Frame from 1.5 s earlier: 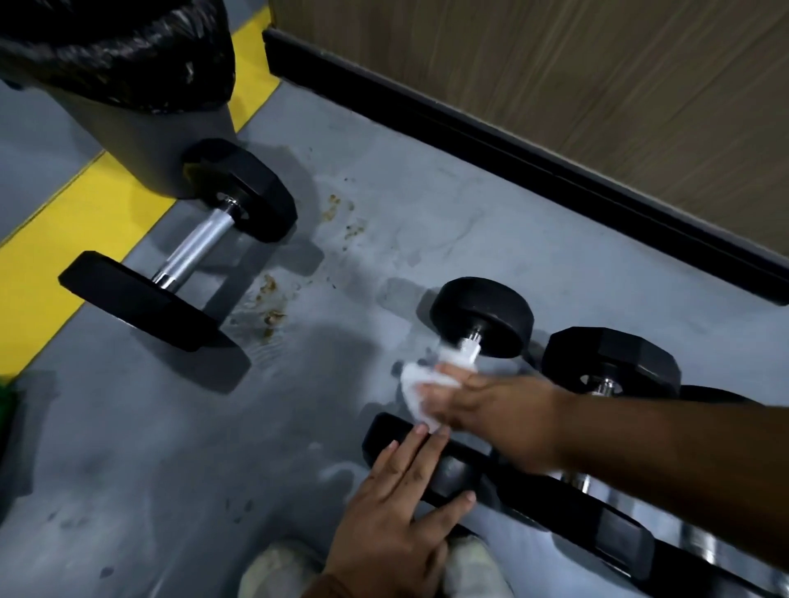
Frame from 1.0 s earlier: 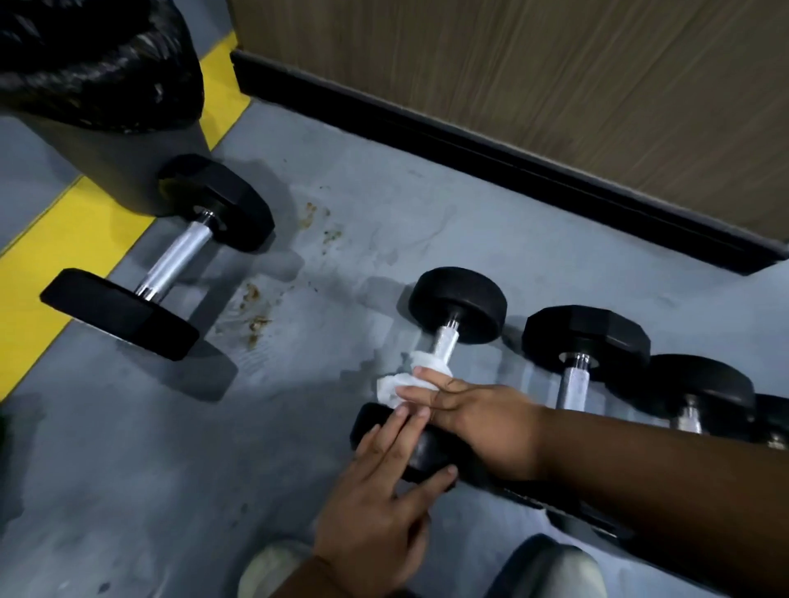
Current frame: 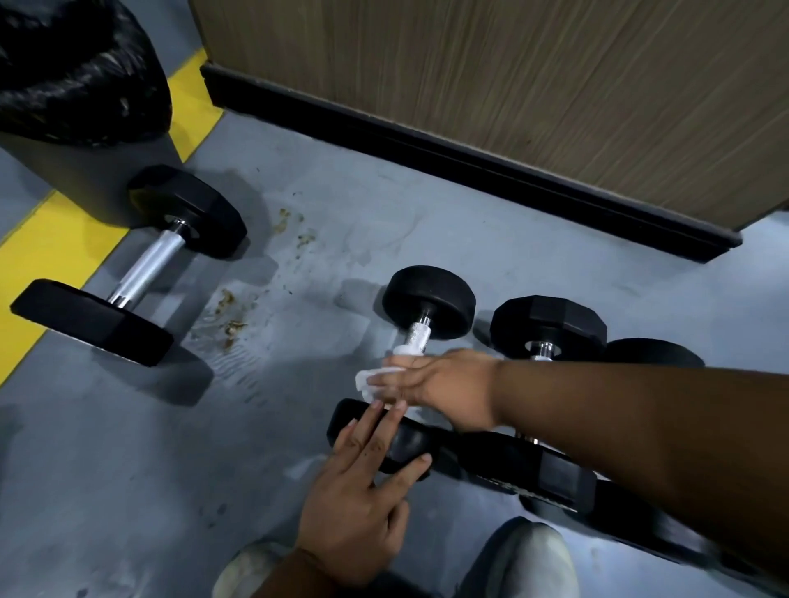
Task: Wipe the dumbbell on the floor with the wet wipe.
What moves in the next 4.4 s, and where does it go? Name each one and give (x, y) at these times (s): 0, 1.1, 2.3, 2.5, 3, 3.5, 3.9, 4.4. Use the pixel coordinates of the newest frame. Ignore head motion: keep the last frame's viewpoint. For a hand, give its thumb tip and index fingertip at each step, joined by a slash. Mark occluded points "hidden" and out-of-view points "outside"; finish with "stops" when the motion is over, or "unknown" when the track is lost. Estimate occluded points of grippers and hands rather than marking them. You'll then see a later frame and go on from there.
white wet wipe: (385, 374) (415, 349) (412, 384) (410, 386) (380, 390) (138, 239) (146, 263) (128, 260)
black round-headed dumbbell: (408, 365) (426, 374) (430, 379) (431, 380) (424, 363) stops
black polygonal-headed dumbbell: (148, 266) (148, 266) (148, 266) (148, 266) (134, 252) (119, 254) (117, 247) (112, 239)
left hand: (395, 493)/(430, 458) (435, 519)/(459, 492) (168, 330)/(172, 272) (139, 298)/(76, 232) (120, 260)/(102, 266) (109, 264)/(93, 288) (102, 258)/(90, 283) (105, 276)/(94, 293)
right hand: (432, 404)/(370, 387) (456, 379)/(400, 351) (438, 404)/(391, 397) (442, 405)/(396, 406) (394, 387)/(361, 382) (172, 235)/(137, 217) (156, 320)/(105, 295) (158, 319)/(101, 288)

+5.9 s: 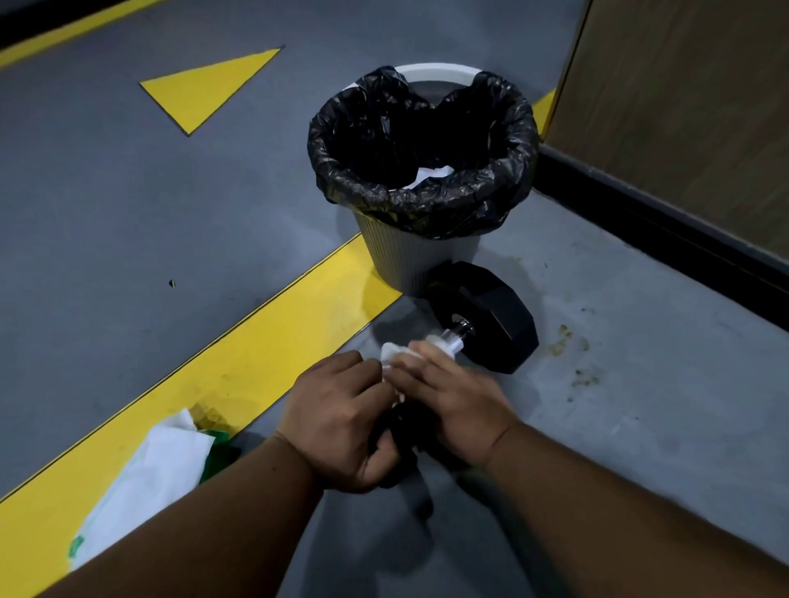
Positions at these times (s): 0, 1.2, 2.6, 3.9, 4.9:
white wet wipe: (413, 353) (405, 362) (425, 380) (452, 364) (434, 382)
black polygonal-headed dumbbell: (428, 358) (430, 364) (452, 391) (461, 400) (469, 404)
left hand: (391, 423)/(387, 408) (390, 425)/(377, 415) (446, 489)/(427, 472) (451, 484)/(430, 472) (448, 489)/(429, 478)
right hand: (417, 397)/(392, 360) (416, 418)/(378, 381) (421, 444)/(393, 400) (454, 413)/(432, 359) (437, 434)/(414, 390)

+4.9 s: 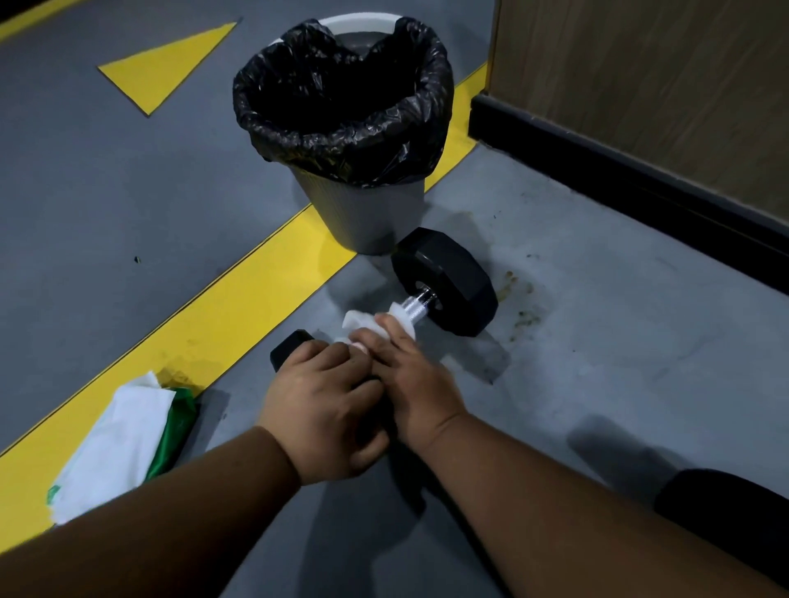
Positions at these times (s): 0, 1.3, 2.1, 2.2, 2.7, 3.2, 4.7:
white wet wipe: (376, 325) (399, 304) (382, 319) (397, 308) (406, 311) (417, 317) (415, 319)
black polygonal-headed dumbbell: (388, 330) (388, 330) (391, 333) (392, 334) (400, 340) (411, 351) (410, 354)
left hand: (380, 413)/(362, 405) (365, 403)/(334, 385) (372, 404)/(338, 390) (375, 407)/(340, 394) (395, 427)/(363, 419) (410, 438)/(382, 439) (395, 450)/(379, 430)
right hand: (382, 374)/(356, 333) (402, 361)/(363, 318) (408, 358)/(367, 323) (419, 352)/(380, 312) (422, 362)/(388, 323) (433, 370)/(400, 322) (451, 371)/(408, 325)

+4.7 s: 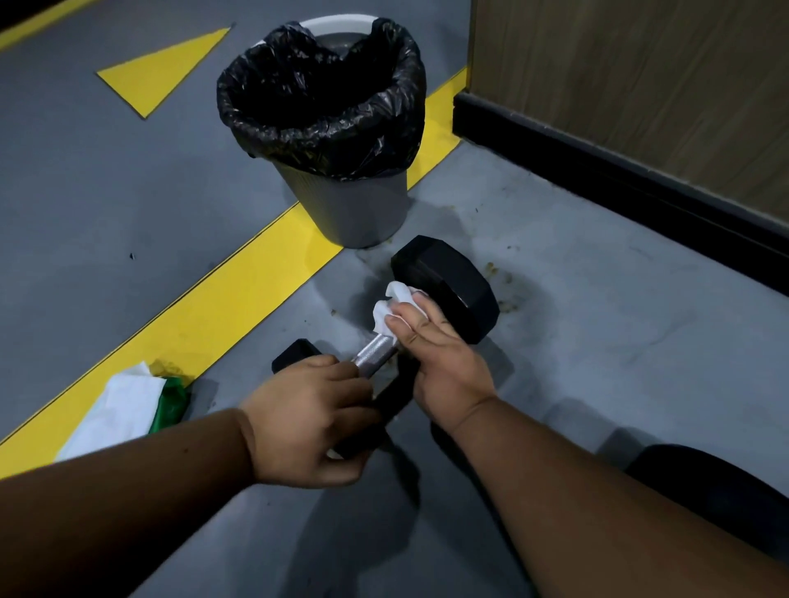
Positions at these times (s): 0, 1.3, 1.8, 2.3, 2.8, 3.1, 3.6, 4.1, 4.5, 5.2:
white wet wipe: (394, 307) (369, 337) (373, 337) (375, 340) (376, 353) (402, 338) (393, 353) (385, 362) (393, 357) (414, 330)
black polygonal-headed dumbbell: (388, 339) (389, 337) (392, 338) (396, 341) (403, 346) (406, 352) (411, 358) stops
left hand: (370, 428)/(356, 411) (355, 384)/(340, 377) (356, 386)/(339, 381) (364, 398)/(345, 390) (385, 420)/(359, 414) (392, 426)/(365, 423) (402, 441)/(376, 438) (403, 444)/(379, 439) (402, 446)/(380, 442) (386, 425)/(364, 418)
right hand: (431, 357)/(388, 312) (379, 397)/(337, 360) (367, 395)/(338, 360) (374, 403)/(341, 365) (390, 400)/(352, 376) (390, 397)/(362, 350) (414, 425)/(369, 378) (399, 434)/(363, 384) (394, 422)/(360, 373) (450, 377)/(403, 332)

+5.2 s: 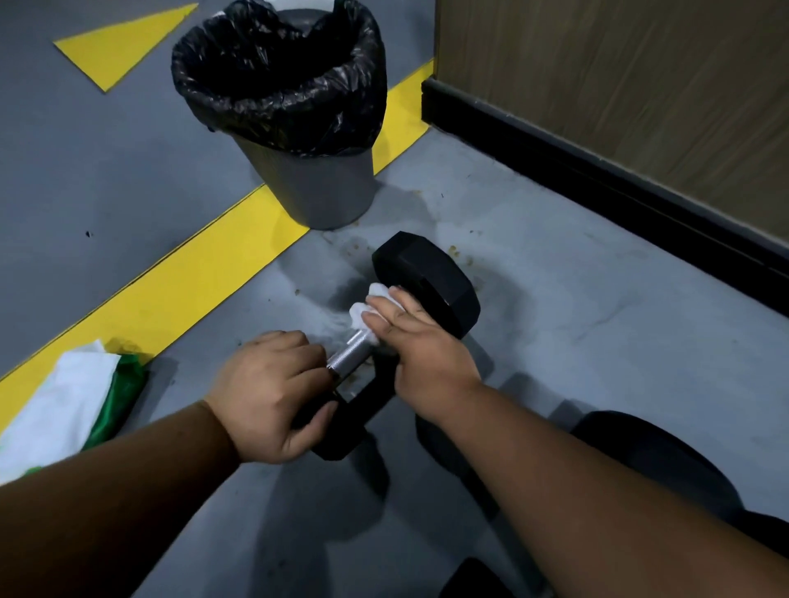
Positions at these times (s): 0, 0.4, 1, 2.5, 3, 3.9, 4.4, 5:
white wet wipe: (372, 308) (360, 318) (378, 311) (368, 357) (360, 363) (357, 364) (387, 341) (369, 361)
black polygonal-headed dumbbell: (366, 339) (366, 339) (365, 342) (391, 359) (392, 361) (390, 360) (388, 364) (391, 358)
left hand: (337, 395)/(318, 390) (335, 393)/(316, 389) (339, 398)/(313, 396) (388, 444)/(361, 450) (388, 446)/(362, 449) (390, 448)/(363, 455) (371, 452)/(345, 437) (368, 442)/(343, 424)
right hand: (406, 354)/(361, 310) (398, 358)/(353, 316) (383, 379)/(341, 333) (386, 416)/(345, 375) (379, 424)/(343, 382) (370, 423)/(340, 382) (410, 396)/(370, 356) (379, 401)/(346, 378)

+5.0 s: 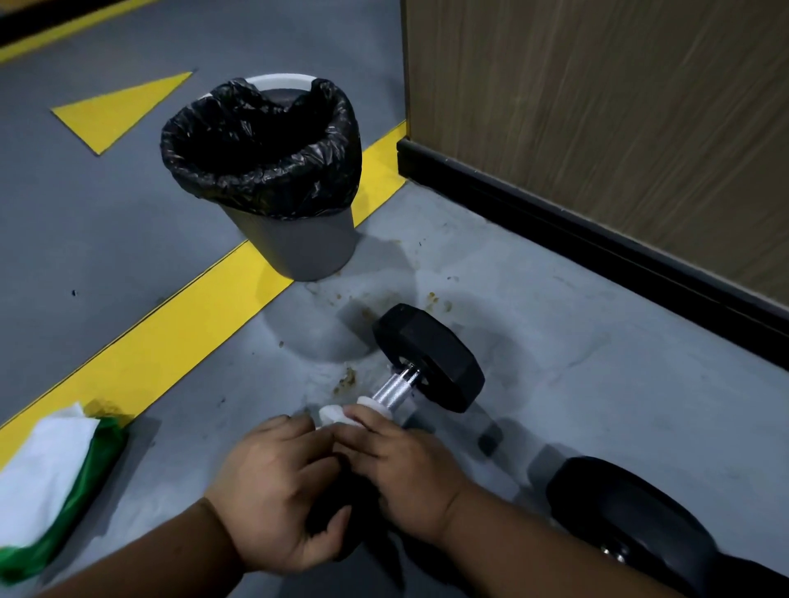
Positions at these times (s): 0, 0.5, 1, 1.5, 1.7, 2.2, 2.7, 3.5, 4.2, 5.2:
white wet wipe: (350, 414) (352, 407) (349, 408) (369, 391) (372, 389) (371, 393) (358, 404) (369, 402) (380, 390) (394, 415)
black polygonal-headed dumbbell: (371, 411) (375, 410) (372, 411) (372, 411) (372, 411) (372, 413) (373, 414) (376, 417) (376, 417) (393, 437)
left hand: (348, 502)/(323, 484) (350, 500)/(320, 485) (351, 499)/(317, 486) (350, 500)/(315, 487) (351, 499)/(316, 487) (349, 498)/(318, 487) (352, 499)/(322, 487) (361, 505)/(328, 496) (365, 505)/(328, 500) (407, 537)/(379, 542)
right hand: (361, 455)/(328, 433) (370, 456)/(334, 429) (389, 434)/(351, 406) (390, 435)/(353, 403) (383, 447)/(350, 408) (364, 454)/(337, 421) (364, 460)/(335, 423) (394, 438)/(355, 409) (382, 455)/(352, 422) (381, 474)/(346, 444)

